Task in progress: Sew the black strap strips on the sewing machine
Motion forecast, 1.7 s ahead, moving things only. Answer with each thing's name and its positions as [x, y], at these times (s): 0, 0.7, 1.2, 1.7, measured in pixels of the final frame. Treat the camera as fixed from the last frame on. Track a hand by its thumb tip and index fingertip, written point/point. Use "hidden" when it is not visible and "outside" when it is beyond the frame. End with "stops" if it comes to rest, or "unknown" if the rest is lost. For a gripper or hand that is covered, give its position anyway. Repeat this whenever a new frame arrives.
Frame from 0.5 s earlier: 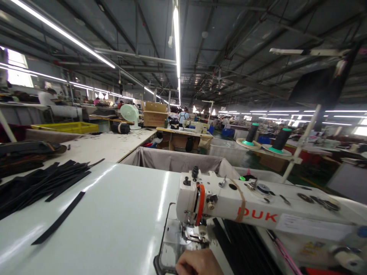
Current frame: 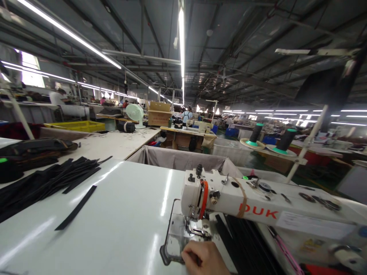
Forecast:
right hand: [186, 256]/[184, 263] outside unknown

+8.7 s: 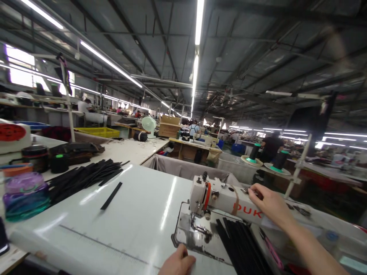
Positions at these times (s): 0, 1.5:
left hand: [193, 267]/[198, 265] outside
right hand: [247, 192]/[251, 197] outside

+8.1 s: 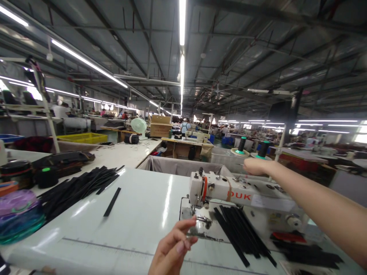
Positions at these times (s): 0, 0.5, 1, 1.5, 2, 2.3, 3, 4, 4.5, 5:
pink thread snips: hidden hidden hidden hidden hidden hidden hidden hidden [280, 162] [260, 180]
left hand: [182, 244]/[185, 253] [214, 226]/[214, 237] [219, 217]/[222, 225] [229, 216]/[234, 218] [234, 207]/[239, 209] [239, 207]/[244, 209] [236, 200]/[240, 205] [216, 234]/[216, 246] [218, 238]/[218, 248] [211, 251]/[211, 260]

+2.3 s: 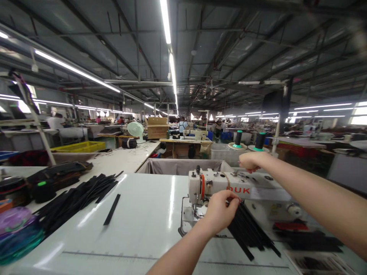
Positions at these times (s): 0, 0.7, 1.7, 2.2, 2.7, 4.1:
pink thread snips: hidden hidden hidden [275, 152] [256, 172] hidden
left hand: [237, 201]/[242, 203] [234, 195]/[238, 199] [215, 232]/[216, 243] [217, 235]/[219, 245] [212, 249]/[212, 258] outside

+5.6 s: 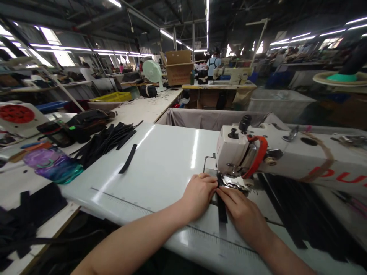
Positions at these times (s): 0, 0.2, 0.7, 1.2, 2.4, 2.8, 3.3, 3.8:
black strap strip: [221, 203] [223, 205] [222, 205] [223, 200] [220, 178] [220, 177] [219, 176] [207, 161]
left hand: [217, 188]/[219, 190] [220, 191]/[220, 193] [220, 189]/[221, 191] [220, 188]/[222, 187] [221, 187]/[222, 190] [221, 187]/[222, 186] [220, 187]/[222, 187] [214, 171]/[213, 172]
right hand: [229, 200]/[217, 191] [230, 203]/[218, 195] [229, 204]/[220, 197] [227, 201]/[219, 196] [229, 192]/[222, 185] [229, 193]/[221, 185] [230, 193]/[222, 185] [231, 194]/[224, 188]

